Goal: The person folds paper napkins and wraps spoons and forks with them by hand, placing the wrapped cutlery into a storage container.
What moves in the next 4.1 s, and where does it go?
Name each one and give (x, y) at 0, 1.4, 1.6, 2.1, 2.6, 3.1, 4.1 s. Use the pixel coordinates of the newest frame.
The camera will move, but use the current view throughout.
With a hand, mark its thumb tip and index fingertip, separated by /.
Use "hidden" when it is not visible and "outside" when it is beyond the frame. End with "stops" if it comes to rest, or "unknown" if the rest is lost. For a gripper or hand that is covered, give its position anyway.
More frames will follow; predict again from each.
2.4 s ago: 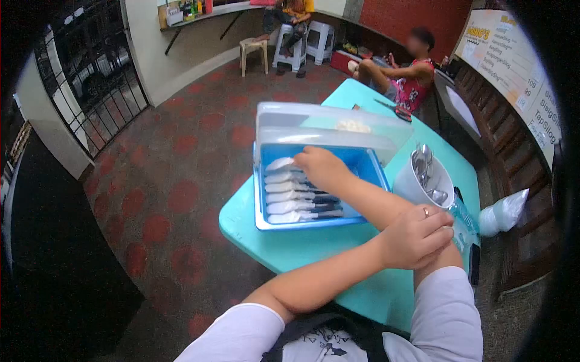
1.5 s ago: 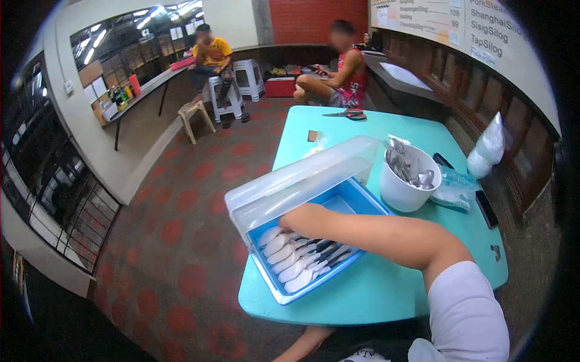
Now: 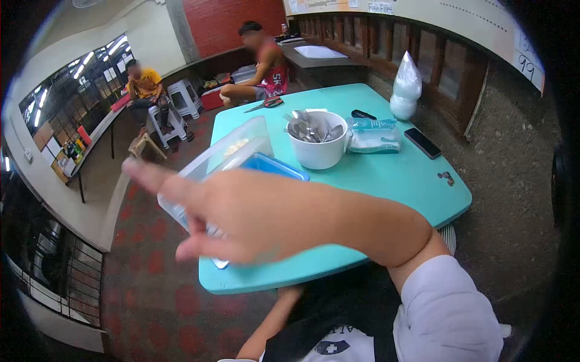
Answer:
right hand: (196, 255)/(152, 172) (351, 283)/(346, 280) (341, 268)/(339, 261) (328, 291)/(324, 288) (348, 264)/(346, 251) (348, 252)/(348, 241) (389, 269)/(394, 278)

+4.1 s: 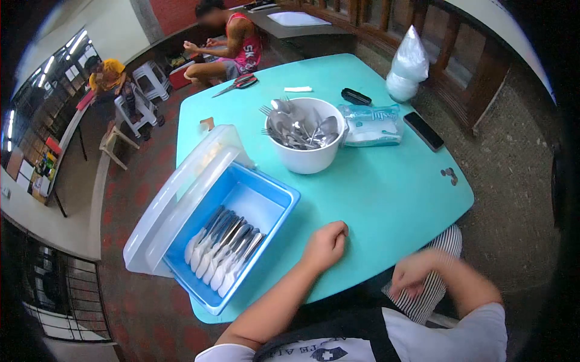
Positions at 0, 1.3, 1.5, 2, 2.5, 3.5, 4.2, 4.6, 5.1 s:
white paper napkin: hidden hidden hidden hidden hidden (389, 243) (358, 230) (366, 234) (347, 221)
left hand: (340, 235)/(344, 233) (337, 227)/(341, 225) (336, 227)/(340, 225) (336, 229)/(342, 227) (337, 230)/(342, 228) (373, 242)/(359, 215) (328, 225)/(328, 217) (343, 233)/(337, 218) (316, 230)/(313, 221)
right hand: (392, 295)/(396, 300) (372, 140)/(370, 133) (373, 137)/(369, 131) (373, 137)/(370, 132) (370, 128)/(372, 127) (392, 231)/(385, 215) (356, 207)/(349, 204) (367, 206)/(362, 201) (369, 199)/(364, 187)

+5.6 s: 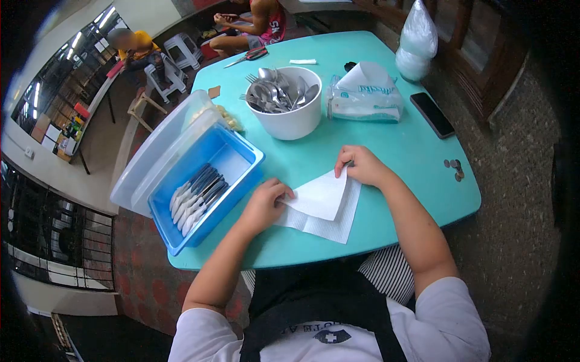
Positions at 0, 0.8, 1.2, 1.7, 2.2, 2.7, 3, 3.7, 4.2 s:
white paper napkin: (322, 206) (333, 196) (327, 205) (322, 205) (328, 205) (328, 200) (328, 198) (323, 192) (325, 193)
left hand: (279, 205)/(291, 198) (288, 207)/(297, 192) (283, 211)/(293, 190) (263, 209)/(267, 190) (337, 211)/(330, 177) (314, 190)/(308, 172) (318, 191)/(312, 182) (341, 170)/(342, 166) (340, 169)/(343, 170)
right hand: (350, 173)/(340, 175) (303, 219)/(296, 189) (346, 191)/(354, 159) (349, 192)/(356, 159) (346, 192)/(351, 154) (343, 206)/(339, 193) (343, 206)/(340, 197) (342, 191)/(340, 177) (291, 85)/(289, 85)

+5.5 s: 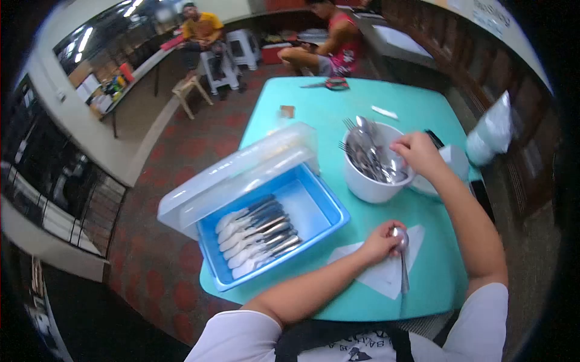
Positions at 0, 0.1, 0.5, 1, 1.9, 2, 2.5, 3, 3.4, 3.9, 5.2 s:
white paper napkin: (384, 268) (381, 267) (383, 267) (385, 269) (390, 267) (390, 267) (390, 267) (386, 255) (385, 257) (382, 257) (410, 246)
metal spoon: (403, 257) (402, 255) (405, 265) (409, 263) (408, 263) (409, 258) (410, 266) (410, 267) (415, 263) (413, 269) (395, 259)
metal fork: hidden (389, 152) (395, 141) (400, 325) (438, 262) (429, 263) (416, 265) (413, 267) (418, 263) (419, 268) (406, 255)
left hand: (401, 237)/(404, 231) (402, 235)/(403, 232) (405, 234)/(403, 235) (400, 228)/(406, 241) (385, 216)/(400, 238) (387, 216)/(402, 238) (400, 229)/(405, 244) (383, 237)/(379, 223) (373, 253)/(368, 236) (374, 250)/(371, 238) (381, 225)/(397, 232)
right hand: (392, 148)/(398, 152) (382, 139)/(389, 148) (406, 116)/(405, 121) (432, 286)/(425, 293) (437, 271)/(438, 261) (430, 272)/(431, 263) (414, 271)/(414, 266) (414, 273)/(409, 278) (419, 261)/(410, 267) (419, 264)/(403, 268) (408, 261)/(407, 261)

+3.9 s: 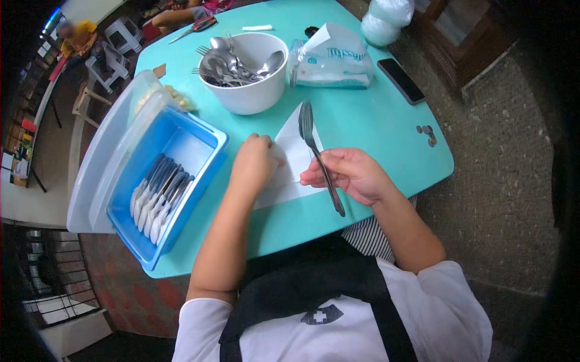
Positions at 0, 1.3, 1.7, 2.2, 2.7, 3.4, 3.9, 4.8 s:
white paper napkin: (290, 165) (310, 140) stops
metal spoon: (321, 163) (302, 160) (308, 167) (313, 173) (312, 173) (314, 175) (312, 170) (319, 167)
metal fork: (319, 158) (308, 153) (324, 19) (242, 36) (241, 27) (246, 43) (240, 42) (240, 42)
metal fork: hidden hidden hidden hidden hidden hidden (239, 64) (311, 153)
left hand: (277, 160)/(269, 149) (266, 130)/(294, 132) (266, 127)/(295, 137) (270, 129)/(297, 138) (273, 129)/(298, 139) (276, 129)/(300, 139) (277, 129)/(299, 137) (277, 134)/(287, 141)
right hand: (325, 155)/(309, 166) (317, 158)/(318, 158) (328, 15)/(320, 17) (239, 30)/(244, 31) (240, 25)/(243, 23) (245, 40)/(249, 38) (251, 63)/(250, 56) (323, 154)/(325, 154)

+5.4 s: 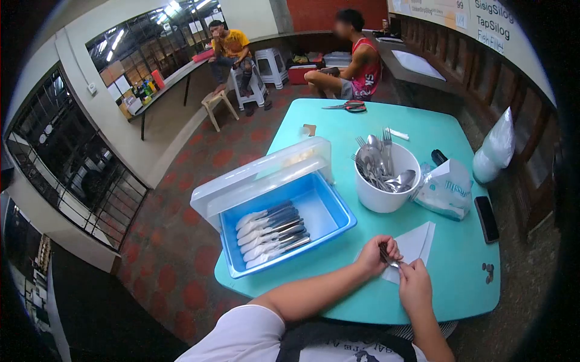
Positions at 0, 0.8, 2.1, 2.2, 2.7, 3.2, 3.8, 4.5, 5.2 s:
white paper napkin: (410, 251) (411, 260) (403, 262) (403, 261) (401, 262) (405, 262) (408, 264) (406, 250) (382, 224)
metal spoon: (398, 264) (408, 285) (417, 270) (418, 270) (418, 271) (419, 273) (420, 273) (416, 267) (387, 247)
metal fork: (398, 262) (408, 286) (418, 271) (419, 271) (418, 270) (419, 272) (420, 272) (416, 267) (387, 247)
left hand: (389, 236)/(385, 250) (396, 243)/(398, 237) (398, 260)/(398, 239) (398, 258)/(398, 236) (395, 255)/(392, 237) (403, 253)/(400, 246) (408, 256)/(408, 246) (401, 251)/(398, 244) (376, 231)/(375, 225)
right hand: (401, 273)/(402, 269) (410, 289)/(407, 295) (422, 277)/(419, 281) (423, 277)/(420, 281) (424, 277)/(423, 282) (426, 277)/(423, 281) (423, 275)/(424, 280) (417, 272)/(413, 273) (388, 255)/(382, 255)

